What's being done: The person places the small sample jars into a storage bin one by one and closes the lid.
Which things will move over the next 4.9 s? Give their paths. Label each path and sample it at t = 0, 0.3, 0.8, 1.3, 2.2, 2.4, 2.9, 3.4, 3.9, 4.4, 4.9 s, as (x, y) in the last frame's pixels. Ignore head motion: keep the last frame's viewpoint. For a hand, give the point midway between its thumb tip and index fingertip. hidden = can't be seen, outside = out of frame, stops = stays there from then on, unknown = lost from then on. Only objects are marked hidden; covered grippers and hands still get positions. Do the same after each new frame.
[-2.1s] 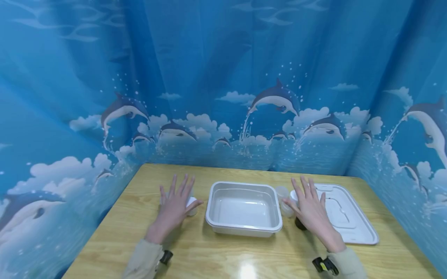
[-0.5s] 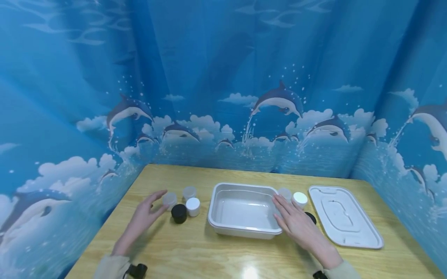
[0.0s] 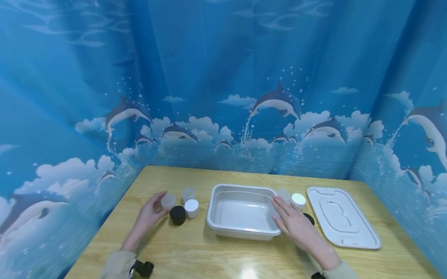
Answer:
small translucent jar: (168, 202) (168, 201) (165, 189) (191, 183) (239, 192) (247, 195) (255, 208) (258, 216) (263, 223) stops
left hand: (166, 201) (167, 200) (164, 188) (190, 181) (239, 190) (247, 195) (256, 208) (259, 218) (267, 219) (261, 208) (242, 187)

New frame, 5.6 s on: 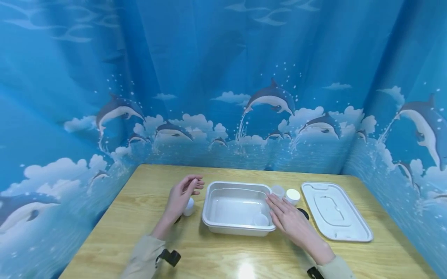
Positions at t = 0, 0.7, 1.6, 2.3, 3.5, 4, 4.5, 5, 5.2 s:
small black-lidded jar: (173, 213) (173, 213) (173, 213) (178, 202) (216, 193) (227, 197) (235, 202) (240, 211) (240, 214)
left hand: (199, 179) (172, 192) (174, 212) (180, 200) (218, 193) (230, 197) (237, 203) (242, 214) (242, 217)

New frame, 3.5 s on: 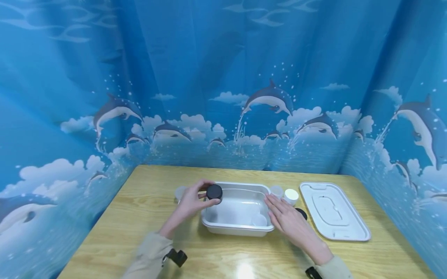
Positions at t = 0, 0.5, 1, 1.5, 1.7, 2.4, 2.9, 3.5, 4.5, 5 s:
small black-lidded jar: (214, 193) (226, 197) (233, 202) (239, 211) (239, 214) (244, 219) stops
left hand: (217, 193) (229, 197) (236, 203) (241, 214) (241, 217) (245, 217) (241, 201) (222, 185) (181, 194) (184, 204)

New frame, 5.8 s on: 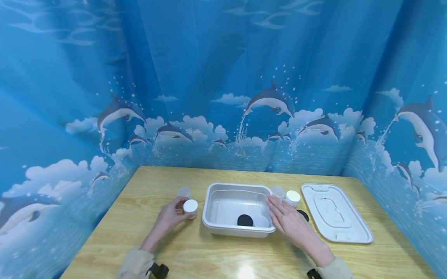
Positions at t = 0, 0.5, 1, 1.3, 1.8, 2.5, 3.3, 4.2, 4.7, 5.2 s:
small white-lidded jar: (190, 207) (190, 201) (194, 191) (200, 191) (218, 195) (229, 208) (231, 219) stops
left hand: (190, 208) (191, 201) (195, 192) (201, 191) (220, 196) (231, 212) (233, 221) (219, 191) (202, 189) (186, 187)

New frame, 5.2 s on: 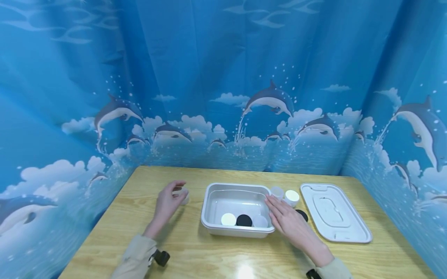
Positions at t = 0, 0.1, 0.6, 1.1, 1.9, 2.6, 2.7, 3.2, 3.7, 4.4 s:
small translucent jar: (183, 195) (183, 195) (183, 195) (183, 194) (197, 186) (213, 195) (213, 197) (214, 203) (215, 210) (216, 215)
left hand: (185, 187) (184, 187) (183, 191) (184, 192) (197, 185) (215, 195) (216, 197) (217, 206) (216, 215) (214, 219)

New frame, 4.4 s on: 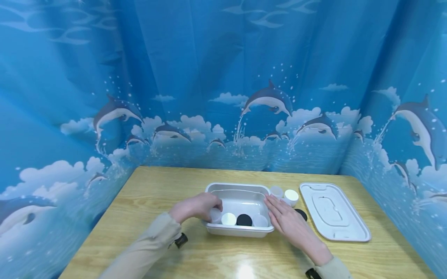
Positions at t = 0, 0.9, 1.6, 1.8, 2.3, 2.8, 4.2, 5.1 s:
left hand: (213, 219) (222, 211) (220, 189) (212, 184) (207, 191) (209, 195) unknown

